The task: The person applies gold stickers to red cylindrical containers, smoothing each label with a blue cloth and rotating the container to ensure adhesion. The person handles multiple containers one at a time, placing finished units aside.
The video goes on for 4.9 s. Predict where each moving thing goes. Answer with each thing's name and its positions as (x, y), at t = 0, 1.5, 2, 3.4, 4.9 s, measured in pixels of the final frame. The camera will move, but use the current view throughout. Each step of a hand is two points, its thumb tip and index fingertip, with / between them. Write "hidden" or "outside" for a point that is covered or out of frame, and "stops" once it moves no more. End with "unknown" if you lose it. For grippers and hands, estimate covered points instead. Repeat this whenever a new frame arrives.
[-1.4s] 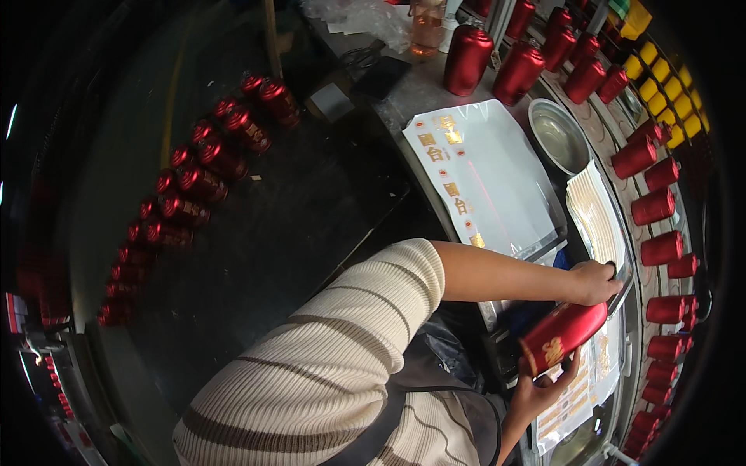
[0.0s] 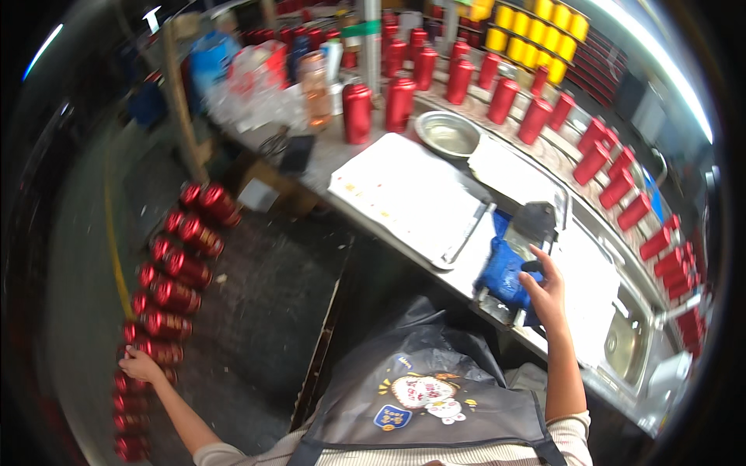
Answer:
red cylindrical bottle: (357, 113) (533, 263) (537, 250) stops
thin gold sticker strip: hidden hidden hidden (533, 295) (514, 294)
left hand: (126, 343)/(127, 356) (549, 259)/(527, 235) (512, 177)/(504, 167) (522, 281)/(526, 259) (506, 309)/(505, 281)
right hand: (522, 277)/(530, 247) (501, 315)/(545, 276) (533, 313)/(559, 284) (543, 308)/(543, 314) (529, 300)/(529, 306)

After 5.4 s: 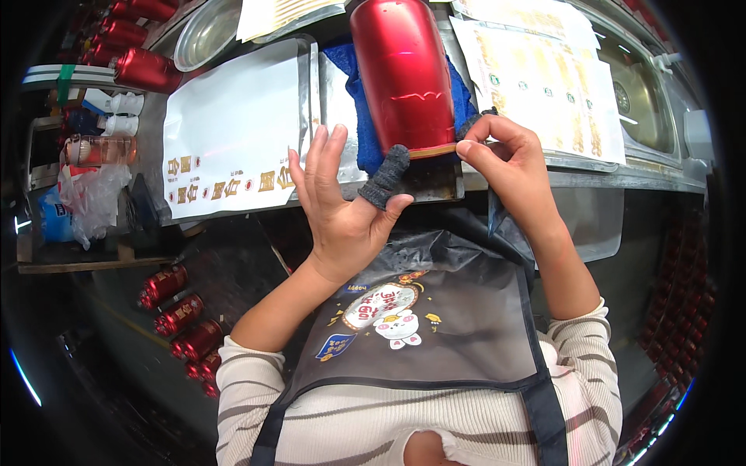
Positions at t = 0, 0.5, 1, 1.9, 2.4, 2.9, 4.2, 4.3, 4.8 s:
thin gold sticker strip: (429, 151) (447, 148) (429, 154) (427, 156) (429, 151) (424, 159) (428, 155) (430, 155) (438, 153)
dark blue smoothing scraper: (494, 210) (498, 215) (504, 218) (503, 223) (504, 214) (502, 224) (503, 216) stops
left hand: (405, 198)/(384, 179) (424, 150)/(441, 108) (399, 193)/(385, 157) (401, 196)/(382, 156) (419, 178)/(442, 153) (394, 196)/(375, 158) (395, 186)/(386, 151) (400, 184)/(392, 147) (407, 183)/(415, 154)

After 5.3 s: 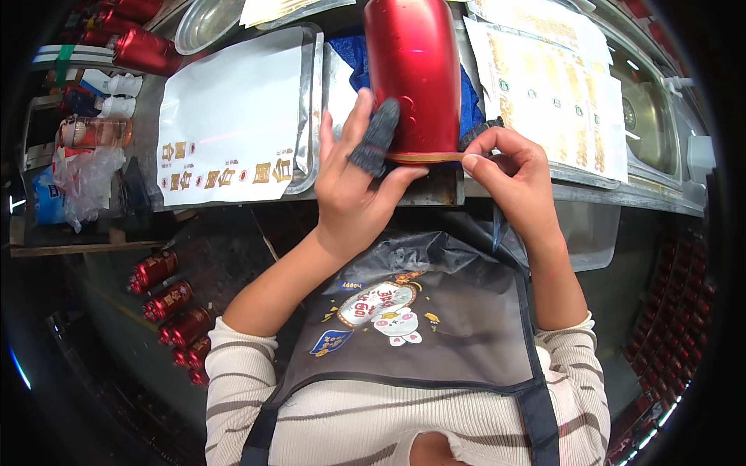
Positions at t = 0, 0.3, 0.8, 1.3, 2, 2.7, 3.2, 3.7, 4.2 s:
dark blue smoothing scraper: (498, 227) (502, 228) (493, 226) (499, 230) (479, 227) hidden hidden (440, 239) (458, 230)
left hand: (414, 174)/(394, 116) (404, 195)/(392, 164) (423, 160)/(411, 103) (401, 188)/(394, 160) (403, 186)/(382, 137) (383, 167)/(369, 136) (392, 158)/(370, 115) (418, 161)/(387, 120) (394, 148)/(367, 101)
right hand: (466, 159)/(469, 161) (471, 160)/(476, 164) (461, 157)/(464, 164) (468, 160)/(473, 164) (452, 158)/(464, 157) (410, 160)/(460, 134) (407, 160)/(457, 124) (431, 158)/(453, 134) (445, 157)/(453, 137)

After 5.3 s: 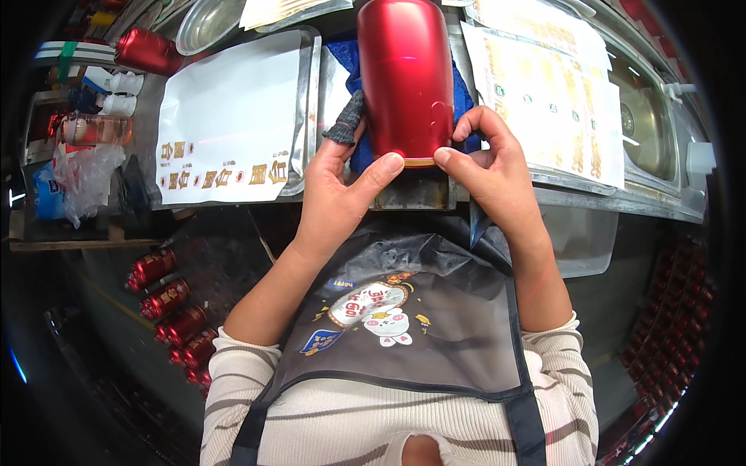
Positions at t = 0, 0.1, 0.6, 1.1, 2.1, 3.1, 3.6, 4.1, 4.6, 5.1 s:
dark blue smoothing scraper: (477, 221) (479, 221) (484, 217) (469, 221) (465, 236) hidden hidden hidden hidden hidden
left hand: (401, 159)/(374, 106) (399, 158)/(375, 106) (404, 162)/(376, 104) (412, 177)/(386, 120) (406, 168)/(407, 115) (407, 168)/(393, 104) (390, 161)/(368, 100) (390, 163)/(364, 101) (384, 200)/(377, 166) unknown
right hand: (440, 157)/(459, 139) (437, 153)/(459, 140) (439, 151)/(465, 138) (429, 187)/(450, 163) (441, 160)/(455, 163) (436, 162)/(456, 142) (407, 165)/(453, 130) (410, 162)/(450, 132) (407, 168)/(450, 131) (425, 146)/(452, 130)

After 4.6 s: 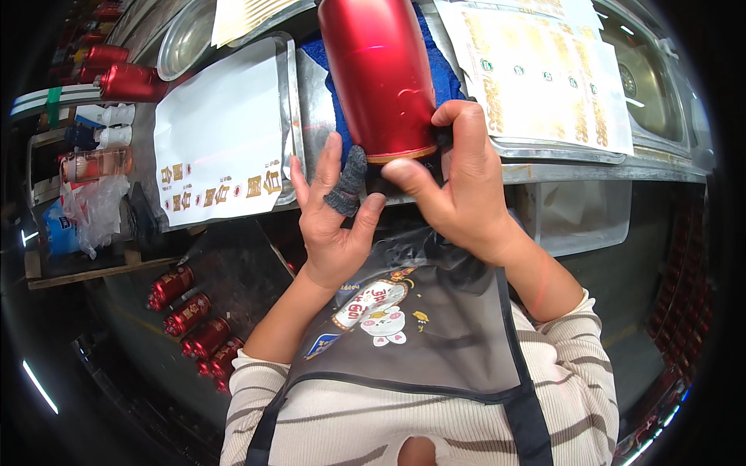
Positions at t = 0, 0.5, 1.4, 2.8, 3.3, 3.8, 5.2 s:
red cylindrical bottle: (378, 75) (376, 73) (375, 73) (362, 61) (366, 65) (371, 70) (400, 76)
thin gold sticker strip: (402, 155) (394, 155) (407, 147) (381, 137) (395, 144) (395, 149) (396, 161)
dark blue smoothing scraper: hidden hidden hidden (458, 147) (438, 146) (379, 164) (566, 23)
right hand: (393, 163)/(434, 117) (408, 137)/(436, 116) (398, 148)/(431, 116) (456, 151)/(450, 135) (437, 183)/(428, 163) (375, 210)/(368, 198) outside

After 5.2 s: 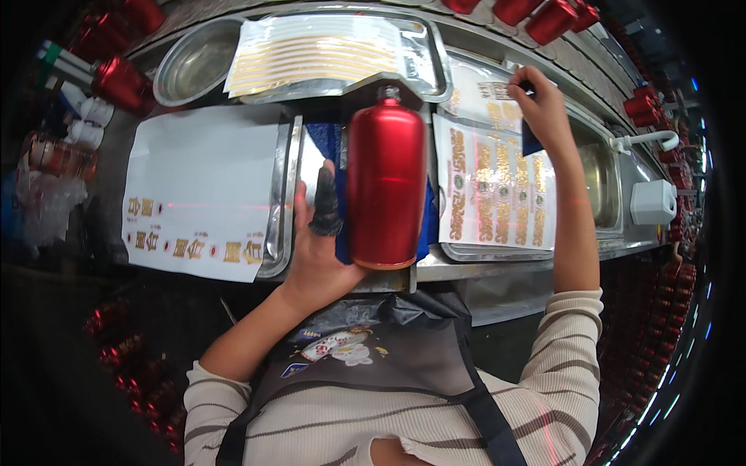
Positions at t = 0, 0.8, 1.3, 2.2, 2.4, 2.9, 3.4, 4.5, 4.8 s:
gold character label: (494, 91) (392, 178) (389, 175) stops
dark blue smoothing scraper: (530, 140) (483, 187) (439, 264) (438, 260) (441, 256) (435, 260) (432, 261) (419, 124) (404, 102)
left hand: (382, 250)/(351, 171) (381, 222)/(333, 152) (377, 190)/(357, 163) (368, 182)/(352, 147) (364, 171)/(357, 144) (373, 178)/(356, 145) (366, 184)/(350, 140) (338, 198)/(341, 144) (330, 189)/(344, 149)
right hand: (510, 87)/(513, 83) (395, 136)/(374, 117) (402, 194)/(426, 159) (406, 183)/(424, 159) (411, 179)/(425, 159) (398, 186)/(424, 157) (393, 187)/(419, 158) (402, 171)/(401, 159) (381, 192)/(368, 186)

